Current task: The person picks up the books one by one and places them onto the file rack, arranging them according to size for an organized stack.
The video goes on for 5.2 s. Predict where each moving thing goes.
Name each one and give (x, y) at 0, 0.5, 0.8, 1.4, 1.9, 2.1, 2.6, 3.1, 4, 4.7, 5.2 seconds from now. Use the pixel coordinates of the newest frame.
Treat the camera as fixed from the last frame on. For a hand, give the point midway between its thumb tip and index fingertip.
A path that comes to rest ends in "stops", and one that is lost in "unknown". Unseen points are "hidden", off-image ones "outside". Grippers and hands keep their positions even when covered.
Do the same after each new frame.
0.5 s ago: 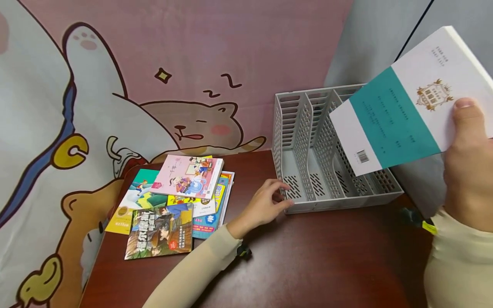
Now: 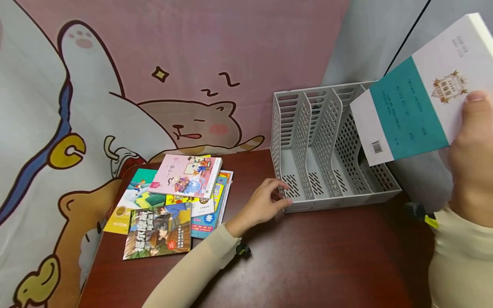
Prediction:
white and teal book: (420, 98) (387, 110) (370, 115) (351, 128) (343, 142) (344, 142) stops
left hand: (294, 196) (289, 187) (289, 188) (289, 188) (289, 188) (289, 188) (288, 189) (289, 189) (284, 184) (246, 179) (217, 177)

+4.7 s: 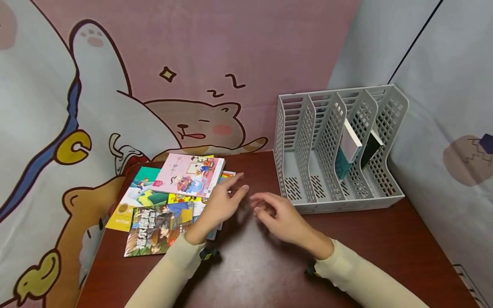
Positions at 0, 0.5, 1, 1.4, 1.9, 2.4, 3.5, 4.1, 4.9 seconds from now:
pink book: (188, 175) (188, 175) (188, 175) (190, 175) (190, 175) (196, 178) (208, 183) (212, 161) (248, 179)
left hand: (249, 180) (221, 177) (199, 177) (186, 175) (183, 174) (179, 173) (178, 173) (173, 159) (224, 167)
right hand: (257, 204) (231, 190) (214, 186) (209, 181) (204, 188) (208, 196) (225, 193) (237, 172) (279, 161)

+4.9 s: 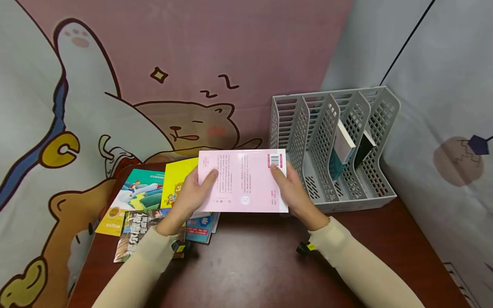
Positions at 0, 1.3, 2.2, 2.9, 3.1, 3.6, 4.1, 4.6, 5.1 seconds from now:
pink book: (243, 181) (248, 203) (251, 164) (252, 177) (255, 181) (261, 178) (276, 173) (318, 153) (366, 139)
left hand: (217, 169) (236, 172) (240, 157) (242, 169) (244, 171) (248, 172) (259, 172) (265, 179) (285, 192)
right hand: (273, 163) (262, 191) (270, 167) (275, 153) (274, 150) (276, 152) (290, 150) (336, 135) (391, 127)

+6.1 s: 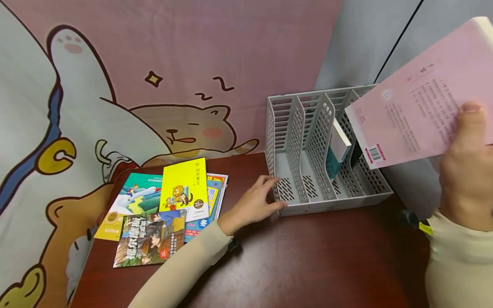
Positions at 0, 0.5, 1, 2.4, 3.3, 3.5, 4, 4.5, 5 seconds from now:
pink book: (428, 101) (421, 98) (389, 105) (353, 122) (345, 135) stops
left hand: (286, 191) (284, 188) (284, 188) (284, 188) (284, 188) (284, 188) (284, 189) (283, 188) (274, 181)
right hand: (471, 93) (460, 91) (414, 98) (359, 124) (352, 127) (352, 128) (355, 136) (362, 139) (298, 173)

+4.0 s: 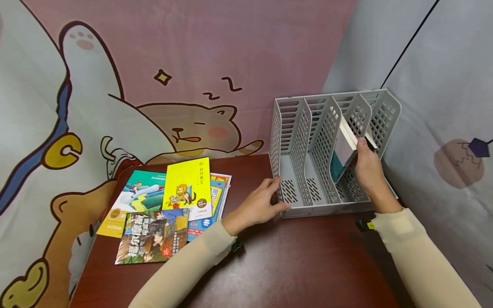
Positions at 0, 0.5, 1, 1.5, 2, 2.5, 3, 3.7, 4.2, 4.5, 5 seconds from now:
yellow book with lion cover: (187, 187) (187, 187) (187, 187) (187, 187) (187, 187) (187, 187) (189, 188) (195, 191) (209, 187) (215, 180) (226, 193)
left hand: (289, 190) (288, 190) (279, 182) (258, 182) (219, 183) (187, 177) (171, 178) (179, 183) (191, 181) (196, 181) (201, 172)
right hand: (362, 140) (370, 143) (304, 175) (272, 194) (244, 203) (222, 201) (213, 201) (219, 192) (231, 190) (238, 180) (246, 178)

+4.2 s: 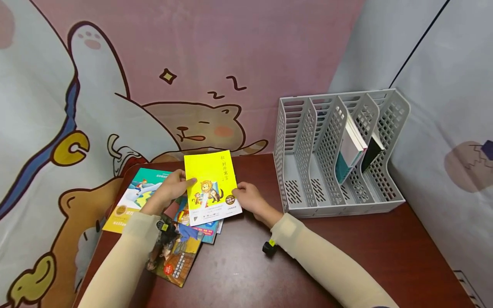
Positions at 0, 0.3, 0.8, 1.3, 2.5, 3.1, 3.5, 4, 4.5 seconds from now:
yellow book with lion cover: (212, 187) (218, 180) (229, 193) (240, 192) (257, 185) (261, 179) (250, 174) (242, 183) (250, 193)
left hand: (195, 179) (200, 180) (204, 171) (219, 171) (229, 174) (228, 173) (222, 162) (221, 163) (237, 164)
right hand: (234, 190) (241, 179) (250, 178) (262, 171) (283, 166) (293, 163) (284, 169) (277, 181) (261, 189)

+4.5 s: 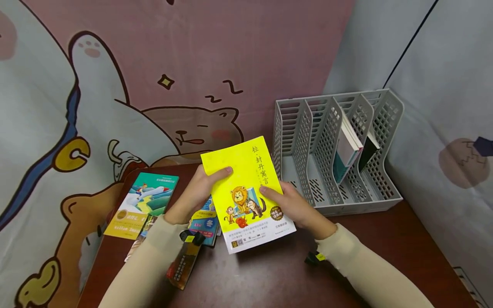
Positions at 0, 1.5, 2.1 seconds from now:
yellow book with lion cover: (246, 193) (257, 172) (264, 178)
left hand: (235, 166) (249, 184) (252, 189)
right hand: (259, 189) (274, 164) (280, 157)

